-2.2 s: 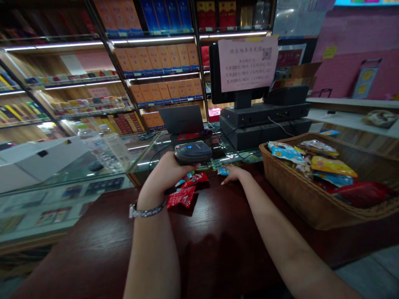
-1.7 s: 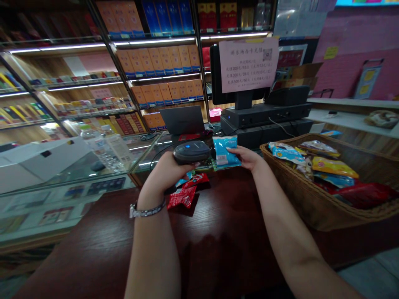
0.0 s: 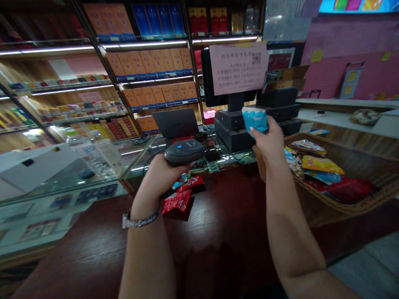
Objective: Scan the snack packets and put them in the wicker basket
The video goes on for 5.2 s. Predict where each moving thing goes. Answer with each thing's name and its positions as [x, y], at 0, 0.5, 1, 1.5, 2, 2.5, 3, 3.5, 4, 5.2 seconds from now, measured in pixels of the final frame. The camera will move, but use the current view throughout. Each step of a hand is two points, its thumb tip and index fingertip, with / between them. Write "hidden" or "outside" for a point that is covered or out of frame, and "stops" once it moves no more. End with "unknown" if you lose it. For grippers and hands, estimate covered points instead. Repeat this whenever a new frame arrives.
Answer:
dark gray barcode scanner: [185, 152] [177, 150] [160, 149] [159, 149] [166, 150] [180, 153] [180, 153] [177, 152] [174, 154] [173, 156]
light blue snack packet: [255, 120] [337, 171] stops
red snack packet: [177, 200] [177, 200] [170, 208] [181, 215] [202, 156] [211, 150] [211, 149] [274, 131] [302, 154] [302, 154]
red snack packet: [193, 182] [193, 182] [193, 182] [193, 182] [193, 182] [193, 182] [193, 182] [193, 182] [193, 182] [211, 155]
left hand: [193, 166]/[190, 164] [187, 164]/[182, 166] [172, 163]/[169, 164] [171, 163]/[168, 162] [178, 165]/[174, 163] [189, 167]/[186, 161] [189, 167]/[185, 163] [186, 167]/[184, 163] [183, 168]/[181, 165] [183, 170]/[181, 165]
right hand: [251, 129]/[255, 119] [264, 125]/[268, 105] [179, 225]/[172, 195] [186, 223]/[188, 207] [205, 161]/[206, 156] [210, 154]/[211, 151] [212, 154]/[212, 151] [281, 139]/[276, 134] [228, 150]/[227, 143] [219, 146]/[218, 154]

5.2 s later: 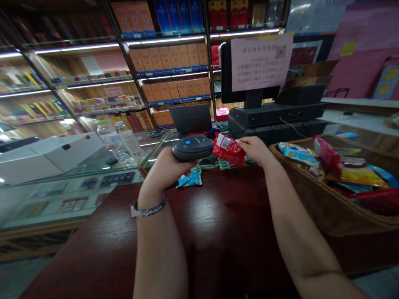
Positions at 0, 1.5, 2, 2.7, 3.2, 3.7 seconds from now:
dark gray barcode scanner: [193, 148] [202, 146] [179, 151] [155, 164] [164, 155] [171, 144]
red snack packet: [229, 149] [344, 168] stops
light blue snack packet: [190, 179] [190, 179] [190, 179] [187, 180] [202, 155] [225, 141]
left hand: [202, 162]/[199, 157] [213, 163]/[206, 158] [189, 167]/[186, 160] [164, 176]/[161, 177] [174, 170]/[169, 171] [184, 158]/[178, 161]
right hand: [235, 142]/[234, 150] [362, 124]/[364, 112] [230, 141]/[229, 132] [191, 186]/[199, 179] [212, 160]/[211, 153] [228, 144]/[229, 142]

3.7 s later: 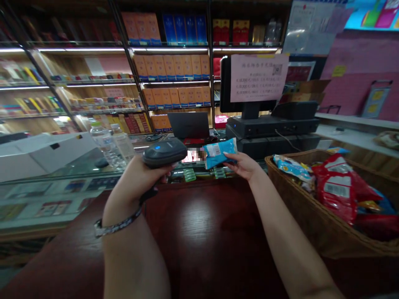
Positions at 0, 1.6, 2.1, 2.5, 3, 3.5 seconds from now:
dark gray barcode scanner: [165, 153] [188, 156] [186, 156] [176, 156] [159, 156] [170, 160]
light blue snack packet: [220, 153] [239, 143] [315, 147] [320, 159] stops
left hand: [177, 168]/[170, 170] [192, 172]/[188, 168] [194, 171]/[189, 171] unknown
right hand: [224, 155]/[225, 152] [240, 146]/[242, 144] [320, 148]/[328, 128] [313, 140]/[330, 129] [222, 166]/[224, 169] [218, 162]/[220, 165]

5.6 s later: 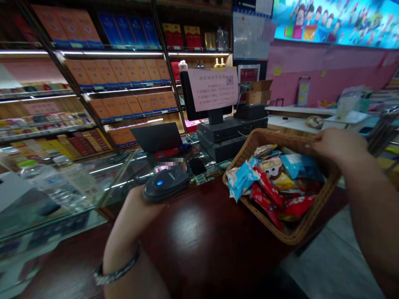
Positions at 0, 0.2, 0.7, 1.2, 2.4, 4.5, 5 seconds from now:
dark gray barcode scanner: [166, 184] [166, 186] [164, 185] [158, 184] [142, 183] [223, 258] [191, 210]
wicker basket: [282, 184] [262, 192] [252, 190] [256, 180] [259, 176] [227, 138] [198, 135]
red snack packet: [266, 203] [257, 232] [213, 274] stops
light blue snack packet: [300, 166] [279, 193] [245, 213] [249, 209] [258, 234] hidden hidden
light blue cartoon snack packet: [242, 179] [184, 263] stops
yellow snack packet: hidden [250, 196] [220, 243] stops
left hand: [169, 199]/[170, 191] [172, 204]/[173, 194] [172, 200]/[170, 190] [166, 200]/[164, 197] [157, 195]/[152, 197] [218, 276]/[217, 243] [198, 223]/[192, 206]
right hand: [306, 143]/[310, 143] [280, 153]/[279, 152] [267, 156]/[262, 148] [280, 143]/[281, 140] [282, 175]/[290, 149] [256, 160]/[284, 149] [237, 148]/[245, 135]

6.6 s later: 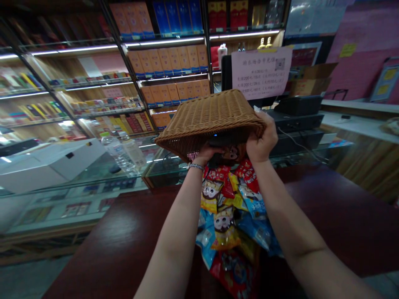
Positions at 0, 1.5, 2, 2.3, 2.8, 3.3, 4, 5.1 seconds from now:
dark gray barcode scanner: [221, 140] [193, 157] [177, 158] [176, 161] [190, 161] [196, 161] [205, 154] [199, 151]
wicker basket: [211, 123] hidden hidden [335, 183] stops
yellow cartoon snack packet: hidden [224, 180] [224, 180] [224, 180] [224, 180] [223, 182] [234, 163] [232, 151]
left hand: [225, 152]/[224, 143] [206, 170]/[204, 161] [193, 169]/[189, 162] [192, 171]/[189, 165] [197, 172]/[195, 172] [203, 174]/[201, 171] [219, 168]/[213, 159] [214, 164]/[207, 156]

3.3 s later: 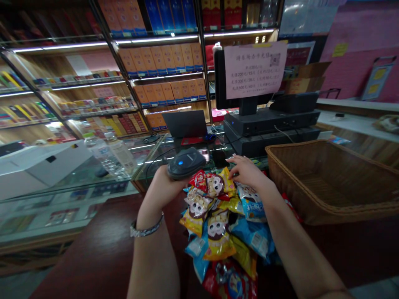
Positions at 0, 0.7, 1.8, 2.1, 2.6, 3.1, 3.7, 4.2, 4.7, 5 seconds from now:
dark gray barcode scanner: [186, 163] [196, 155] [189, 152] [186, 153] [195, 163] [198, 164] stops
yellow cartoon snack packet: [217, 185] [226, 164] [224, 151] [222, 152] [240, 145] [238, 147] [239, 147] [242, 148] [328, 160] hidden
left hand: [193, 177]/[192, 174] [211, 170]/[205, 161] [206, 166]/[199, 157] [204, 166]/[195, 158] [200, 178]/[200, 170] [203, 179]/[206, 170] [204, 179]/[206, 168] [205, 180]/[208, 167] [206, 180]/[205, 176] [204, 180]/[204, 174]
right hand: [233, 178]/[228, 179] [236, 152]/[237, 150] [236, 149]/[242, 155] [235, 152]/[238, 154] [250, 147]/[248, 146] [251, 147]/[248, 146] [252, 147]/[250, 146] [256, 147]/[252, 145] [345, 159]/[338, 160] [316, 156]/[313, 157]

